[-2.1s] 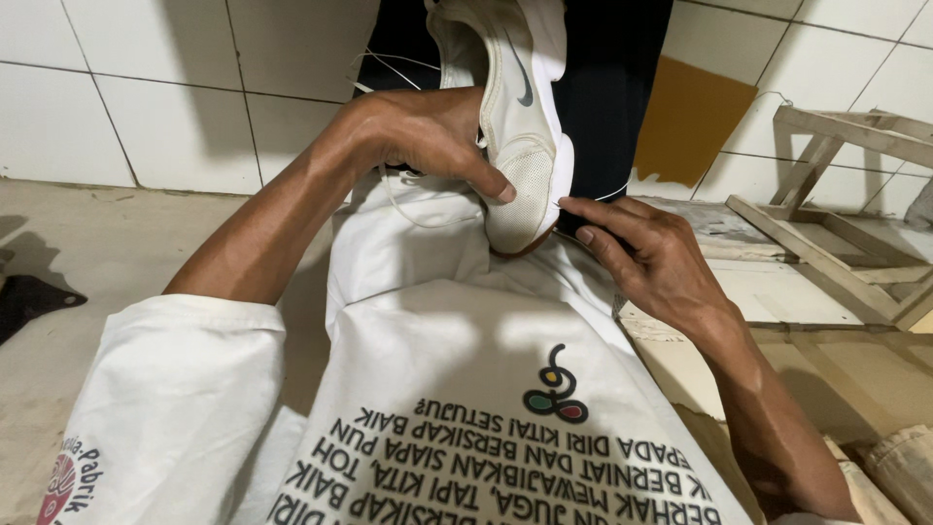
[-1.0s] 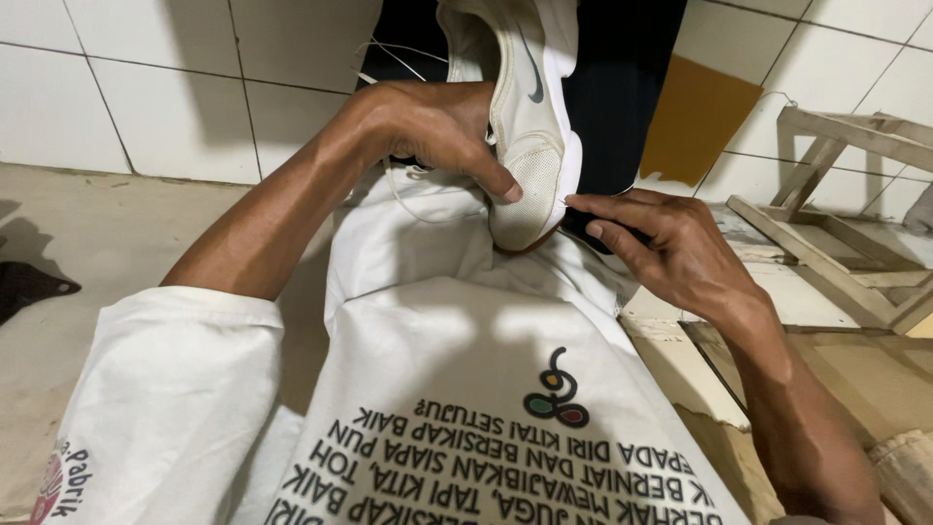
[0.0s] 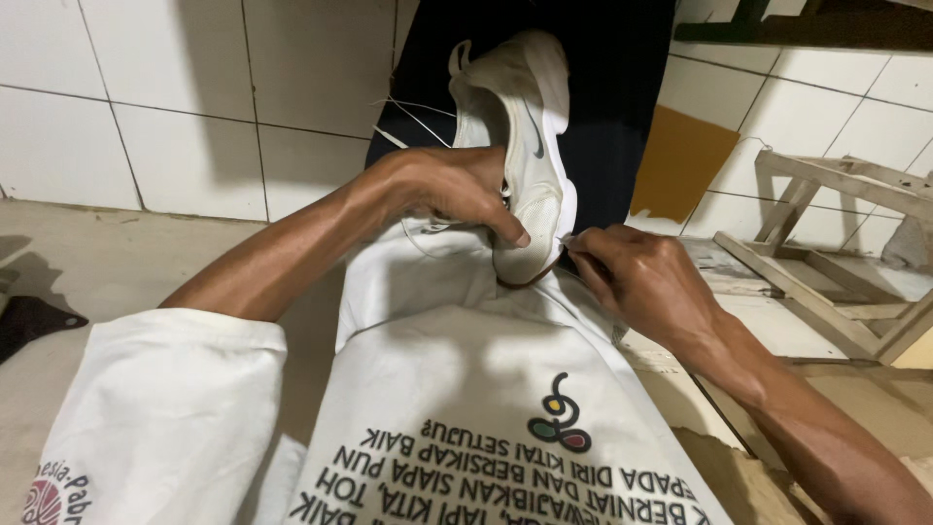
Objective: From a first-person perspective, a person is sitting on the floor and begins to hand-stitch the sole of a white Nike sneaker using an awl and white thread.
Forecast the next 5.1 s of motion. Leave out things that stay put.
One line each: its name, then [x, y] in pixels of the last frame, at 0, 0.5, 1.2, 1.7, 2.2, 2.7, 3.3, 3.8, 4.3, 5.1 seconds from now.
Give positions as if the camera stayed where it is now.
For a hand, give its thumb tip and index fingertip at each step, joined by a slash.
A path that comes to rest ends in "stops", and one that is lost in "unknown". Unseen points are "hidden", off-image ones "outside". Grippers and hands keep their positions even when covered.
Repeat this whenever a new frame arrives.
wooden-handled awl: [577, 251] [568, 252] [589, 247] [616, 250] [693, 264] [693, 264] [693, 264] [693, 264] [693, 264] [605, 274]
white thread: [420, 108] [420, 108] [420, 108] [446, 138] [461, 155] [449, 151] [442, 131] [442, 139] [419, 108] [399, 108]
left hand: [519, 258]/[534, 223] [517, 255]/[534, 216] [534, 251]/[532, 217] [462, 113]/[465, 97] [458, 187]/[454, 161] [448, 140]/[438, 141] [430, 130]/[432, 129] [457, 113]/[467, 121] [523, 211]/[537, 181] [495, 222]/[515, 205]
right hand: [575, 267]/[573, 264] [570, 262]/[569, 265] [570, 254]/[577, 251] [568, 261]/[580, 254] [478, 223]/[481, 188] [488, 217]/[490, 191] [495, 239]/[483, 231] [491, 235]/[475, 230] [596, 232]/[602, 195] [574, 261]/[577, 245]

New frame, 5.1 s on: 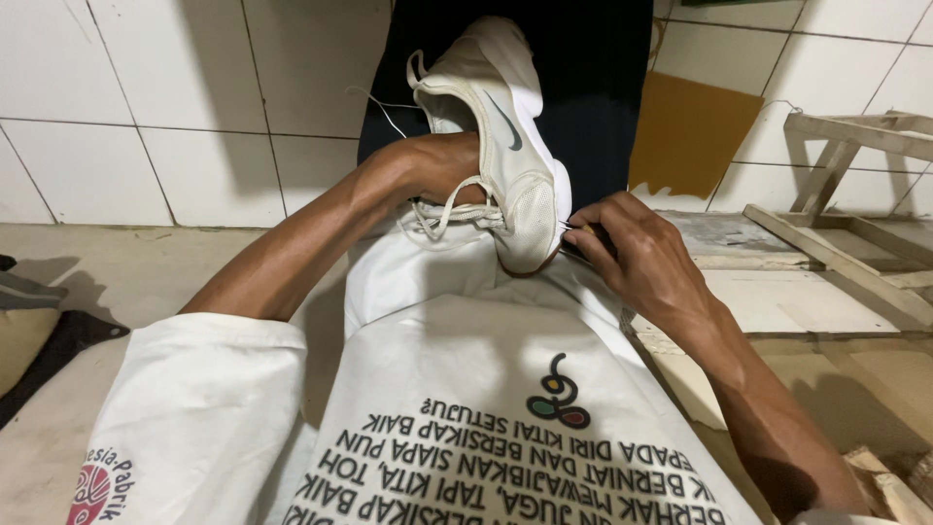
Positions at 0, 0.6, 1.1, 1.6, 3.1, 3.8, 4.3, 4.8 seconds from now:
wooden-handled awl: [580, 254] [565, 249] [556, 254] [530, 237] [561, 225] [577, 215] [596, 218] [589, 217]
white thread: [394, 106] [388, 112] [389, 116] [381, 120] [576, 216] [567, 216] stops
left hand: [495, 211]/[515, 193] [503, 212]/[517, 201] [504, 211]/[514, 197] [496, 204]/[502, 194] [496, 190]/[497, 185] [497, 195]/[469, 179] [513, 180]/[468, 171] [512, 184]/[470, 179]
right hand: [573, 244]/[575, 228] [571, 238]/[574, 229] [566, 240]/[570, 229] [565, 237]/[568, 231] [568, 232]/[585, 223] [579, 233]/[580, 210] [591, 232]/[589, 217] [580, 227]/[580, 213]

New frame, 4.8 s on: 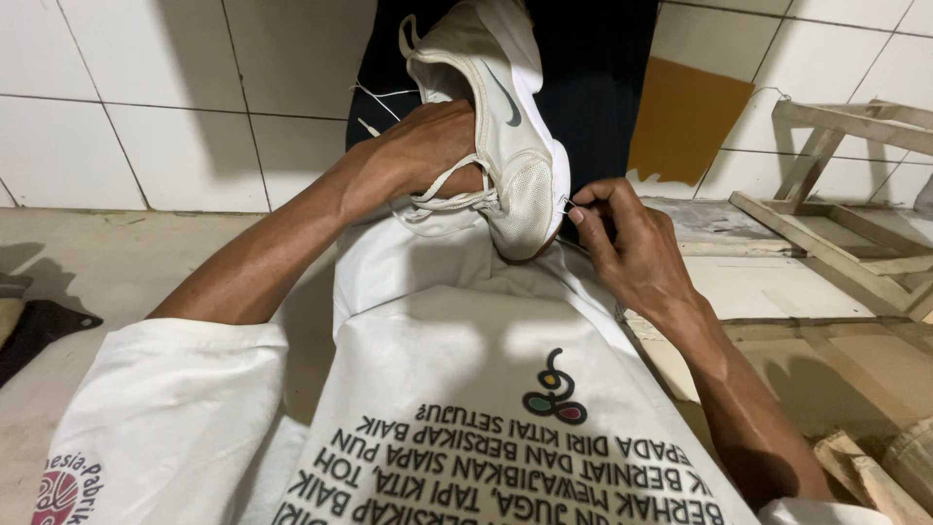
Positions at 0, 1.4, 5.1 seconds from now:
wooden-handled awl: [601, 219] [654, 206] hidden
left hand: [510, 177]/[465, 171] [445, 110]/[441, 119] [376, 14]/[396, 52]
right hand: [580, 221]/[580, 206] [633, 229]/[640, 206] [630, 235]/[629, 192]

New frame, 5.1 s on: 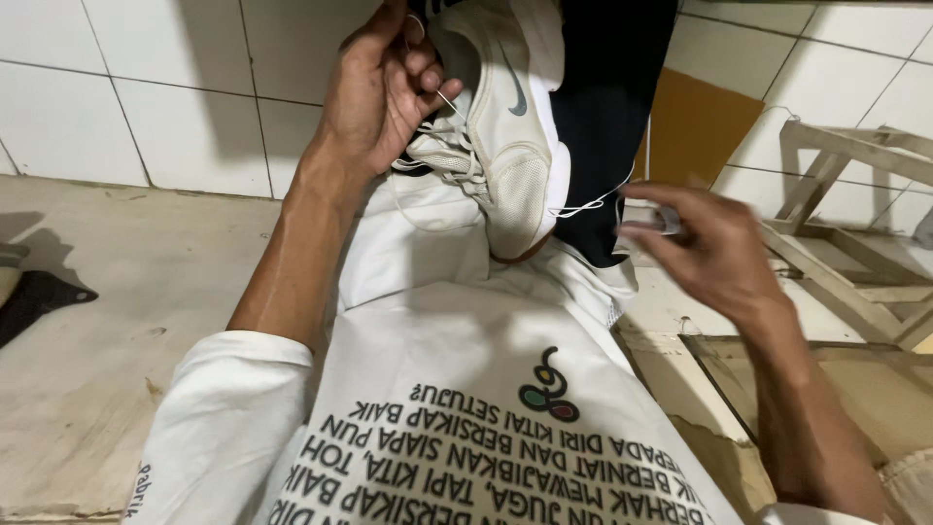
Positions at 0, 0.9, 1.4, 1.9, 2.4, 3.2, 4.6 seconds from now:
white Nike sneaker: [510, 124] [491, 128] [502, 95] [512, 96] [517, 116] [525, 126] [529, 123]
white thread: [583, 204] [482, 175] [538, 124] [592, 133] [598, 175] stops
right hand: [632, 241]/[634, 200] [541, 171]/[559, 170] [550, 139]/[567, 144] [632, 151]/[643, 149] [709, 298]/[738, 276] [591, 236]/[580, 201] [591, 228]/[578, 199]

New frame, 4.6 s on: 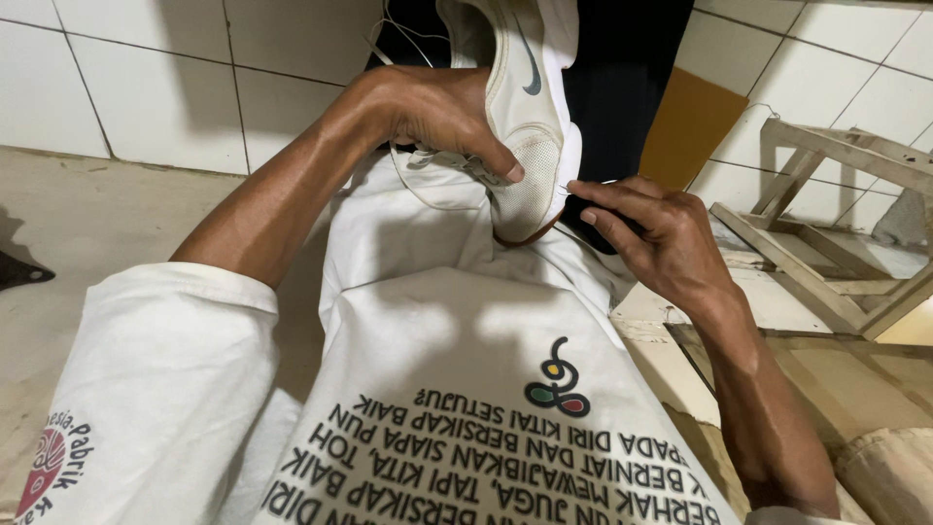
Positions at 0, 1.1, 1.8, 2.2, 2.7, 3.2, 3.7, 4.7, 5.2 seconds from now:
white Nike sneaker: [525, 108] [527, 108] [528, 108] [522, 115] [523, 115] [525, 104] [518, 89] [529, 101] [523, 106]
wooden-handled awl: [604, 210] [606, 209] [607, 205] [573, 206] [572, 210] [590, 210] [609, 210] [652, 209] [619, 224]
white thread: [609, 182] [609, 182] [609, 182] [609, 182] [609, 182] [447, 82] [451, 77] [463, 98] [412, 35]
left hand: [516, 193]/[526, 158] [521, 193]/[524, 159] [542, 182]/[500, 146] [523, 190]/[479, 153] [518, 189]/[502, 181] [464, 59]/[481, 73] [433, 102]/[445, 65] [454, 63]/[469, 77] [529, 144]/[529, 130]
right hand: [585, 225]/[574, 194] [586, 232]/[577, 198] [591, 217]/[584, 205] [576, 222]/[563, 208] [558, 216]/[561, 214] [574, 210]/[575, 202] [487, 175]/[511, 92] [513, 206]/[505, 209] [571, 189]/[568, 139]

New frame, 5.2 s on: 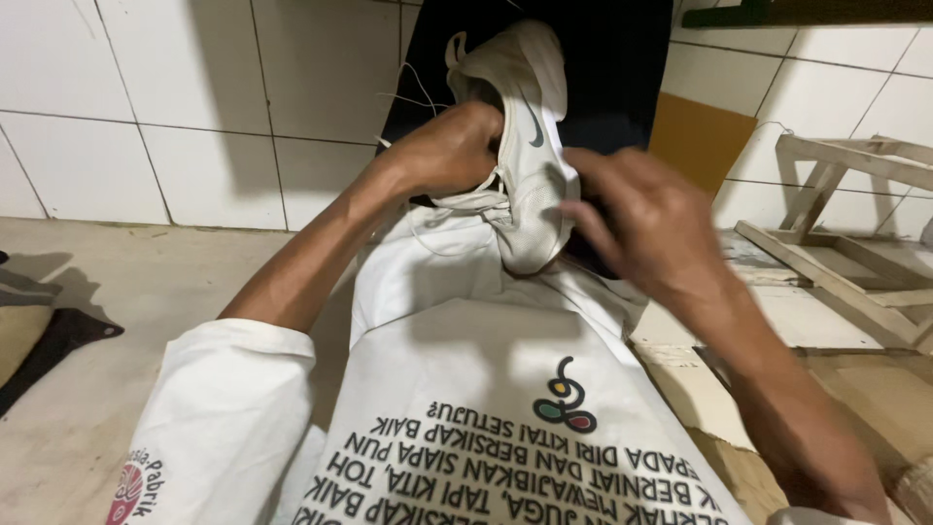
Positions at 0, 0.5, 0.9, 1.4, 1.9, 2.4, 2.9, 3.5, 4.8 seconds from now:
wooden-handled awl: [616, 246] [592, 260] [594, 261] [608, 239] [602, 248] [595, 247] [582, 237] [600, 235] [648, 222]
white thread: [415, 99] [423, 103] [419, 96] [420, 95] [419, 97] [419, 96] [427, 101] [583, 225] [611, 213]
left hand: [530, 180]/[530, 167] [512, 212]/[522, 207] [519, 215]/[523, 208] [529, 224]/[536, 206] [516, 218]/[513, 211] [510, 211]/[513, 207] [517, 208]/[525, 210] [517, 218]/[527, 204] [520, 188]/[507, 171]
right hand: [568, 217]/[560, 173] [590, 255]/[584, 235] [586, 248]/[584, 230] [592, 243]/[584, 233] [585, 249]/[578, 233] [589, 244]/[589, 231] [593, 242]/[598, 234] [583, 237]/[604, 232] [668, 231]/[656, 244]

